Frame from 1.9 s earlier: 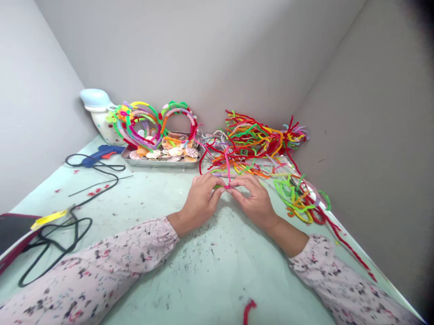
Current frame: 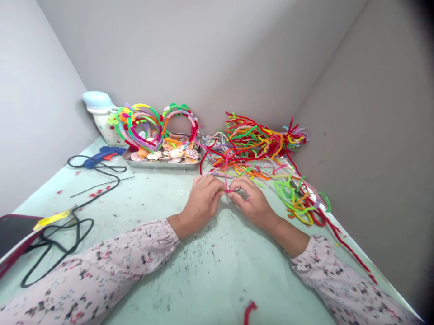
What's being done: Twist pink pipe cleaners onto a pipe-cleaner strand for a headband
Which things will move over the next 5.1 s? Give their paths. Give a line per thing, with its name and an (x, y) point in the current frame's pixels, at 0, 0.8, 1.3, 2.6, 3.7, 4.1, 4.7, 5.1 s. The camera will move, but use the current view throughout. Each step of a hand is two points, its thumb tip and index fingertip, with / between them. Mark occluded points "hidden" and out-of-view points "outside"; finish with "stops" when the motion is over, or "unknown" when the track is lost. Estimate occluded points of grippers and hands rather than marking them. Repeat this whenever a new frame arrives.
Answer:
pink pipe cleaner: (226, 172) (225, 172) (227, 173) (225, 173) (226, 174) (224, 174) (224, 172) (230, 181)
left hand: (224, 192)/(227, 192) (224, 192)/(227, 192) (223, 192)/(228, 192) (224, 193)/(228, 192) (225, 194)/(228, 194) (222, 190)/(225, 189) (220, 186)/(223, 186) (219, 184)/(222, 184)
right hand: (230, 194)/(231, 192) (232, 192)/(231, 192) (232, 192)/(230, 193) (234, 191)/(231, 194) (234, 192)/(231, 196) (237, 188)/(234, 186) (240, 189)/(239, 186) (225, 200)/(224, 185)

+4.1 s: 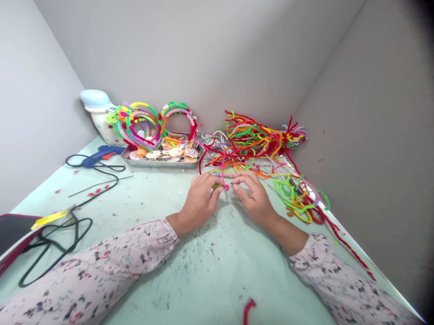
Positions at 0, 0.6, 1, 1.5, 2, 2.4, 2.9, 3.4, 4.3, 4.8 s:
pink pipe cleaner: (223, 172) (223, 170) (230, 179) (227, 185) (228, 190) (232, 191) (234, 196) (234, 201) (231, 191) (231, 192)
headband wrapped in pastel pipe cleaners: (220, 175) (218, 171) (219, 169) (219, 163) (220, 170) (221, 167) (221, 166) (221, 167) (221, 170) (222, 172)
left hand: (222, 188)/(225, 187) (219, 184)/(223, 185) (218, 182)/(221, 182) (212, 179)/(216, 178) (220, 184)/(222, 183) (224, 190)/(225, 191) (224, 192)/(226, 194) (223, 191)/(225, 195) (225, 191)/(229, 188) (221, 188)/(225, 187)
right hand: (236, 186)/(233, 185) (239, 188)/(238, 184) (224, 198)/(223, 183) (231, 191)/(232, 186) (231, 191)/(229, 184) (238, 183)/(235, 183) (236, 184)/(235, 185) (236, 184)/(235, 185) (236, 185)/(238, 187) (233, 188)/(235, 187)

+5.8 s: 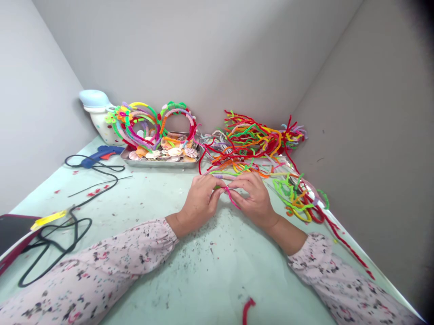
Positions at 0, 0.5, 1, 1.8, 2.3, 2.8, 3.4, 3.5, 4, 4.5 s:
pink pipe cleaner: (232, 198) (233, 200) (234, 200) (236, 201) (237, 202) (237, 201) (245, 184) (251, 180) (255, 197) (255, 183)
headband wrapped in pastel pipe cleaners: (222, 175) (222, 175) (222, 175) (218, 172) (219, 173) (219, 174) (210, 182) (208, 181) (217, 175) (219, 175)
left hand: (222, 189)/(225, 190) (222, 189)/(226, 189) (223, 189)/(227, 191) (221, 189)/(226, 190) (222, 193)/(226, 192) (221, 193)/(226, 192) (216, 185)/(217, 185) (216, 183)/(216, 183) (221, 190)/(225, 190) (223, 192)/(225, 190)
right hand: (230, 191)/(229, 187) (230, 190)/(230, 188) (229, 192)/(229, 190) (228, 192)/(229, 192) (228, 192)/(228, 194) (228, 193)/(228, 194) (228, 215)/(228, 210) (223, 215)/(219, 212) (229, 193)/(225, 188) (230, 190)/(227, 192)

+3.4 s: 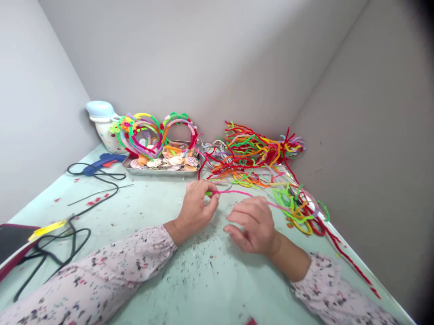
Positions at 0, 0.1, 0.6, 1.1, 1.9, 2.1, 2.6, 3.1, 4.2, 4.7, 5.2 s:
pink pipe cleaner: (245, 194) (252, 190) (255, 207) (255, 193) (251, 186) (251, 185) (251, 184) (250, 182) (248, 178) stops
headband wrapped in pastel pipe cleaners: (211, 191) (209, 190) (218, 184) stops
left hand: (217, 194)/(217, 194) (216, 193)/(217, 192) (222, 200)/(225, 200) (223, 201)/(225, 200) (223, 200)/(225, 200) (223, 200)/(224, 198) (222, 201)/(224, 199) (222, 202)/(224, 200) (225, 204)/(225, 202) (226, 205)/(226, 205) (224, 201)/(224, 200)
right hand: (229, 226)/(228, 221) (223, 225)/(219, 223) (229, 202)/(225, 197) (230, 200)/(227, 202) (231, 198)/(228, 201) (230, 200)/(229, 199) (229, 200)/(229, 201) (229, 200)/(230, 202) (232, 197)/(231, 202) (231, 200)/(231, 204) (232, 197)/(230, 198)

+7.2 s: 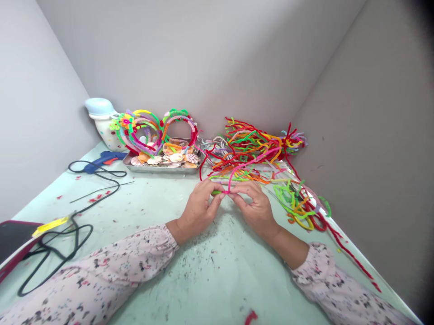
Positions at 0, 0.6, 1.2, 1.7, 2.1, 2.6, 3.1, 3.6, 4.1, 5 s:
pink pipe cleaner: (241, 166) (240, 166) (236, 165) (230, 167) (226, 173) (224, 176) (225, 178) (230, 182) (231, 185) (228, 200)
right hand: (232, 194)/(230, 192) (233, 195)/(230, 192) (233, 196)/(230, 192) (233, 195)/(230, 192) (232, 196)/(230, 192) (232, 196)/(229, 194) (230, 197)/(230, 194) (230, 197)/(229, 197) (232, 196)/(231, 196) (232, 197)/(234, 204)

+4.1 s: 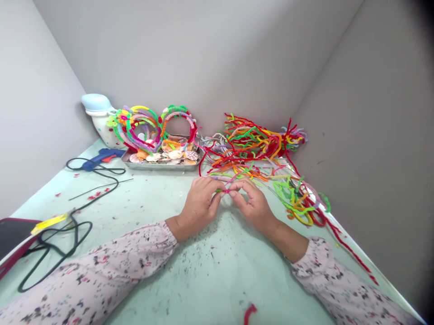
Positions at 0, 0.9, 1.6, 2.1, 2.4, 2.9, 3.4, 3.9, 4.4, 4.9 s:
pink pipe cleaner: (231, 181) (228, 196) (229, 197) (228, 196) (229, 197) (228, 196) (229, 201) (233, 188) (228, 182) (249, 191)
headband wrapped in pastel pipe cleaners: (221, 178) (222, 179) (221, 179) (221, 180) (221, 180) (222, 179) (222, 181) (222, 177) (220, 168) (223, 176)
left hand: (223, 193)/(226, 192) (224, 197)/(227, 197) (224, 195)/(227, 195) (223, 194)/(226, 194) (224, 196)/(226, 195) (223, 195)/(226, 194) (225, 198)/(228, 196) (220, 189)/(224, 188) (208, 180)/(211, 177) (215, 184)/(217, 182)
right hand: (232, 193)/(230, 192) (232, 194)/(233, 200) (232, 192)/(232, 199) (232, 192)/(232, 198) (233, 192)/(232, 199) (233, 192)/(231, 199) (231, 194)/(231, 200) (244, 183)/(242, 180) (235, 188)/(231, 183) (234, 190)/(233, 179)

